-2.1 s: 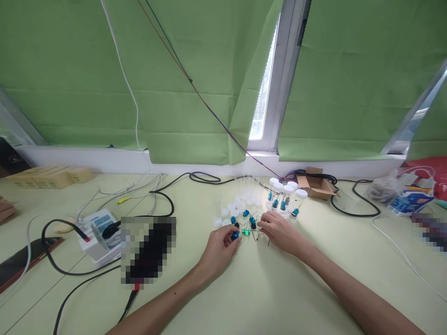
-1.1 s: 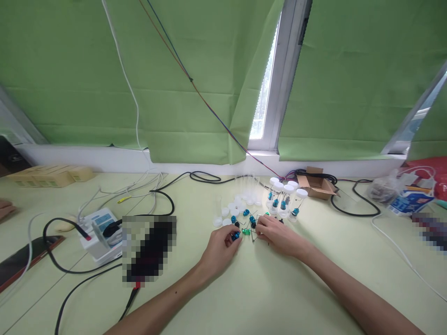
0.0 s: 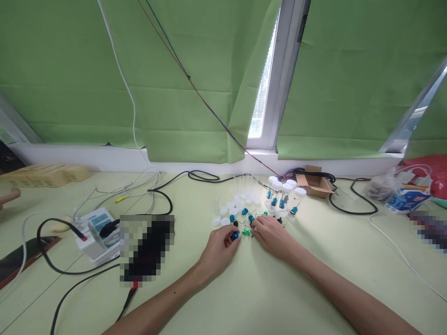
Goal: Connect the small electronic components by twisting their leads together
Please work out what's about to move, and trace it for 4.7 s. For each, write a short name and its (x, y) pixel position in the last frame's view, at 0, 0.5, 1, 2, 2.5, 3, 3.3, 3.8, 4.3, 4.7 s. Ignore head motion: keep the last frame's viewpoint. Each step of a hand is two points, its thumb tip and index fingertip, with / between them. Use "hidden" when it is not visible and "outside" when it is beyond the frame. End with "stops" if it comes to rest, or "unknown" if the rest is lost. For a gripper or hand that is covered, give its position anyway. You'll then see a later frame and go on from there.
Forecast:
right hand: (253, 230)/(255, 233) (255, 227)/(256, 232) (256, 226)/(256, 233) (251, 227)/(247, 230) (242, 233)/(241, 227) (245, 229)/(244, 223) (246, 227)/(246, 225) stops

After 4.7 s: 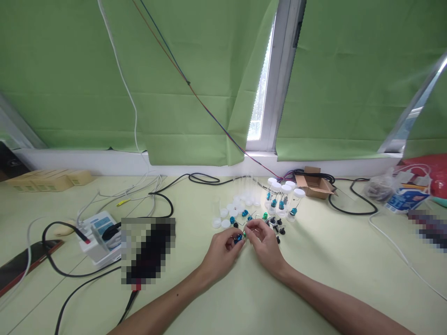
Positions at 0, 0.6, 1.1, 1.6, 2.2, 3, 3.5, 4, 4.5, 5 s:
blue component with wire leads: (239, 237) (236, 233) (207, 210) (209, 213) (216, 218) (222, 221) (222, 223) (234, 233) (241, 236) (241, 236)
left hand: (245, 239)/(246, 239) (242, 234)/(243, 234) (214, 211)/(211, 208) (215, 214)/(213, 211) (222, 220)/(221, 216) (227, 224)/(226, 220) (228, 225)/(227, 220) (240, 233)/(239, 232) (249, 237)/(247, 237) (250, 241)/(249, 237)
right hand: (246, 228)/(247, 228) (246, 229)/(245, 229) (235, 253)/(225, 247) (223, 237)/(216, 231) (240, 233)/(230, 235) unknown

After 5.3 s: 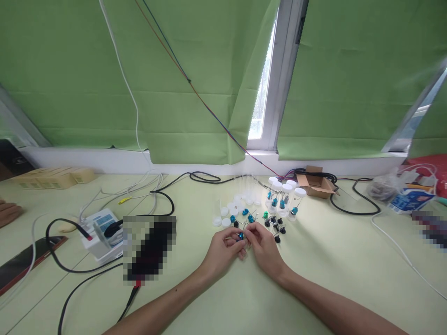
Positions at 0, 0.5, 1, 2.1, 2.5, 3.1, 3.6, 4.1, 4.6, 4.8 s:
blue component with wire leads: (241, 235) (242, 237) (243, 237) (244, 237) (237, 228) stops
left hand: (249, 240)/(247, 236) (244, 233)/(249, 233) (249, 239)/(251, 235) (248, 239)/(251, 237) (241, 231)/(243, 228) stops
right hand: (246, 230)/(246, 236) (246, 229)/(247, 235) (247, 230)/(246, 236) (248, 229)/(247, 235) (254, 224)/(251, 226) (259, 226)/(257, 230) (249, 225)/(243, 223) (247, 234)/(241, 232) (250, 234)/(244, 233) (250, 234)/(245, 233)

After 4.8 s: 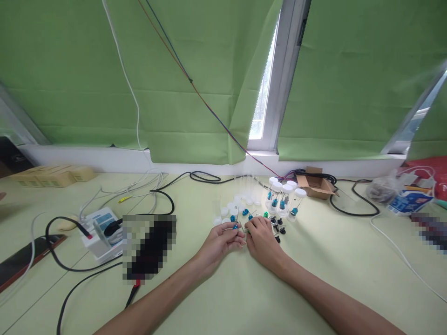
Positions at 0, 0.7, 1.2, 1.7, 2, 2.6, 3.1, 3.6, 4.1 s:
right hand: (250, 234)/(245, 233) (249, 229)/(246, 235) (250, 226)/(246, 231) (253, 228)/(247, 229) (250, 233)/(244, 233) (246, 240)/(239, 239) stops

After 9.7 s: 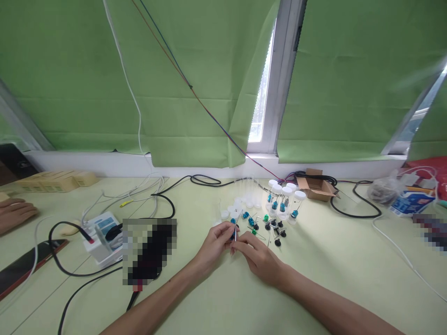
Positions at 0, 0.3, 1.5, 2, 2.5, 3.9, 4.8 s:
right hand: (245, 247)/(230, 251) (246, 247)/(230, 252) (245, 250)/(229, 253) (244, 250)/(228, 252) (244, 250)/(229, 252) (241, 252)/(231, 255) (241, 250)/(237, 258)

